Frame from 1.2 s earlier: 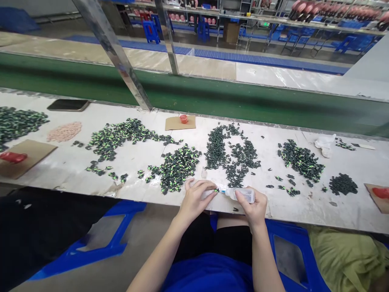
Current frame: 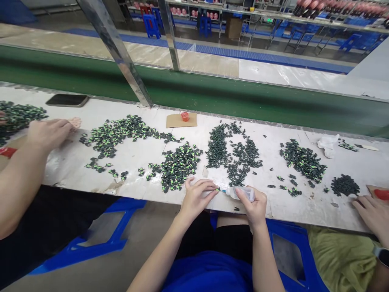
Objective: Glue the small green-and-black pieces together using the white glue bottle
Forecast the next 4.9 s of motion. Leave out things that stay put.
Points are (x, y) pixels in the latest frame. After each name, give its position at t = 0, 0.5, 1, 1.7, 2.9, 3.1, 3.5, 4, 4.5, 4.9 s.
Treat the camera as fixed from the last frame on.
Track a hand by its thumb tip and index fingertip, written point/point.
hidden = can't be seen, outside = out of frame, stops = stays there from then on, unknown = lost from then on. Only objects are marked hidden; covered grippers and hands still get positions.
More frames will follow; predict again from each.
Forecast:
white glue bottle with blue tip: (241, 193) (266, 184) (264, 181) stops
small green-and-black piece: (218, 189) (217, 190) (218, 190) (221, 189) (226, 193) (224, 193) (223, 194) (222, 192) (223, 193) (224, 194)
small dark piece: hidden hidden hidden (232, 190) (229, 190) (227, 190) (225, 193) (224, 192) (226, 193) (226, 194)
left hand: (217, 191)/(216, 189) (216, 191)/(217, 188) (215, 191)/(217, 192) (220, 190)/(221, 186) (221, 194)/(226, 192) (219, 192)/(225, 192) (216, 192)/(225, 192) (218, 193)/(225, 192) (218, 192)/(225, 191) (215, 192)/(227, 195)
right hand: (236, 190)/(237, 197) (258, 185)/(271, 182) (250, 207)/(237, 205) (235, 195)/(231, 191) (232, 197)/(227, 192) (231, 198)/(224, 193) (229, 198)/(223, 194) (229, 200)/(221, 197) (230, 199)/(223, 191) (227, 197)/(227, 195)

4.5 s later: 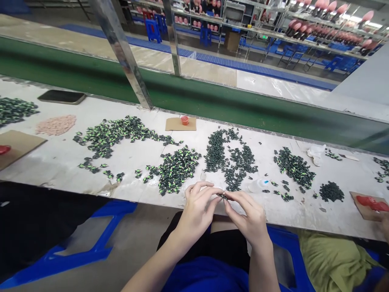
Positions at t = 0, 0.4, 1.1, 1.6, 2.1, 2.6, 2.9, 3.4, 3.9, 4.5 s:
white glue bottle with blue tip: (260, 185) (260, 185) (260, 185) (260, 185) (259, 187) (251, 200) (242, 194) (234, 192) stops
small green-and-black piece: (222, 196) (222, 198) (226, 200) (271, 195) hidden hidden hidden hidden hidden hidden
small dark piece: (224, 196) (224, 198) (227, 200) (272, 195) hidden hidden hidden hidden hidden hidden
left hand: (217, 196)/(223, 195) (213, 195)/(225, 199) (219, 197)/(225, 198) (189, 179)/(193, 176) (187, 177)/(194, 177) (210, 193)/(212, 191) stops
right hand: (228, 203)/(222, 195) (225, 201)/(225, 198) (225, 203)/(224, 197) (270, 198)/(271, 196) (248, 188)/(256, 185) (247, 201)/(249, 198) (241, 191)/(240, 197) (235, 189)/(235, 197) stops

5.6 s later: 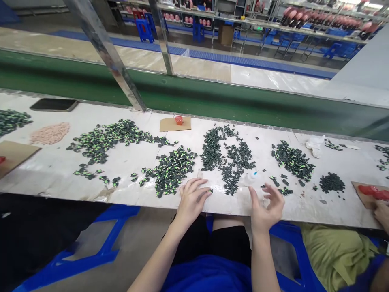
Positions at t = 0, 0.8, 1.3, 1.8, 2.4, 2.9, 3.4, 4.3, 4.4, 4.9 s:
small green-and-black piece: (211, 191) (210, 186) (211, 186) (209, 185) (210, 188) (210, 193) (209, 196) (210, 205) (210, 206) (255, 192)
small dark piece: hidden (227, 185) (214, 186) (214, 186) (211, 188) (211, 192) (211, 196) (212, 205) (212, 205) (256, 193)
left hand: (209, 192)/(210, 191) (205, 187)/(210, 187) (206, 186)/(211, 185) (205, 185)/(209, 184) (205, 187)/(211, 188) (205, 190)/(211, 193) (202, 192)/(210, 195) (203, 199)/(213, 203) (203, 199)/(213, 203) (194, 193)/(199, 190)
right hand: (250, 188)/(266, 185) (232, 184)/(228, 183) (215, 190)/(211, 186) (213, 189)/(212, 180) (211, 190)/(213, 182) (211, 195)/(214, 183) (211, 199)/(213, 182) (209, 207)/(215, 194) (211, 208)/(215, 195) (254, 196)/(255, 193)

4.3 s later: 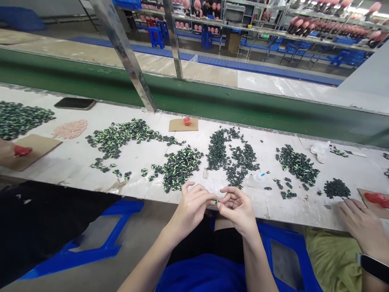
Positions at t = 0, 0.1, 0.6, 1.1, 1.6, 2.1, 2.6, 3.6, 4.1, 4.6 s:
white glue bottle with blue tip: (256, 178) (256, 178) (256, 178) (255, 181) (257, 187) (238, 187) stops
small green-and-black piece: (215, 202) (215, 202) (259, 193) hidden hidden hidden hidden hidden hidden hidden
small dark piece: (217, 202) (217, 202) (260, 193) hidden hidden hidden hidden hidden hidden hidden
left hand: (208, 196)/(218, 200) (209, 196)/(219, 200) (199, 191)/(204, 188) (191, 174)/(195, 177) (213, 192)/(217, 187) (213, 190)/(214, 190) unknown
right hand: (215, 204)/(220, 192) (216, 205)/(220, 193) (258, 197)/(258, 194) (247, 182)/(255, 178) (248, 189)/(256, 187) (233, 186)/(236, 190) (232, 185)/(236, 194) (232, 185)/(236, 193) (233, 184)/(235, 191) (233, 185)/(238, 193)

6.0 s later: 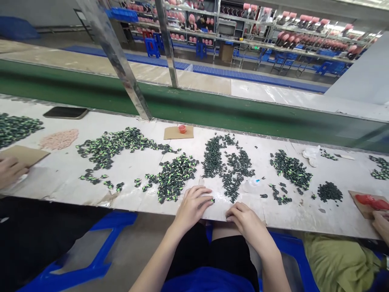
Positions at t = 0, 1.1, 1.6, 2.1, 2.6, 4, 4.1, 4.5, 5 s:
white glue bottle with blue tip: (250, 184) (250, 184) (250, 184) (250, 184) (250, 184) (252, 189) (253, 190) (254, 190) (264, 193)
small dark piece: (228, 216) (217, 194) (218, 193) (219, 197) (219, 201) hidden hidden hidden hidden
left hand: (211, 202)/(214, 200) (212, 195)/(217, 195) (215, 197)/(218, 196) (211, 195)/(218, 197) (209, 197)/(220, 201) (195, 188)/(201, 173) (194, 192)/(204, 178) (194, 205)/(209, 189) (209, 197)/(221, 171)
right hand: (231, 214)/(226, 220) (217, 194)/(215, 194) (219, 197)/(218, 198) (219, 202)/(220, 194) (217, 202)/(222, 197) (244, 190)/(251, 186) (246, 190)/(252, 186) (247, 191)/(252, 188) (261, 193)/(258, 189)

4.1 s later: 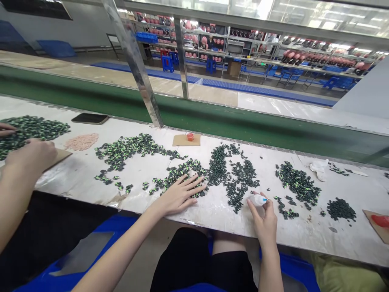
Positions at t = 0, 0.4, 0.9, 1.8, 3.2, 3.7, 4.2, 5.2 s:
white glue bottle with blue tip: (257, 200) (258, 200) (268, 204) (270, 206) (268, 210) (248, 211) (245, 210) (245, 210)
left hand: (198, 199)/(207, 186) (197, 212)/(212, 197) (212, 204)/(225, 179) (242, 208)/(238, 186) (222, 205)/(223, 207) (219, 211)/(221, 207) (220, 210)/(220, 209) (219, 212)/(219, 210)
right hand: (249, 201)/(256, 197) (250, 202)/(256, 199) (265, 204)/(262, 201) (266, 204)/(263, 199) (269, 206)/(267, 208) (247, 204)/(245, 212) (244, 204)/(244, 214) (243, 204)/(245, 216)

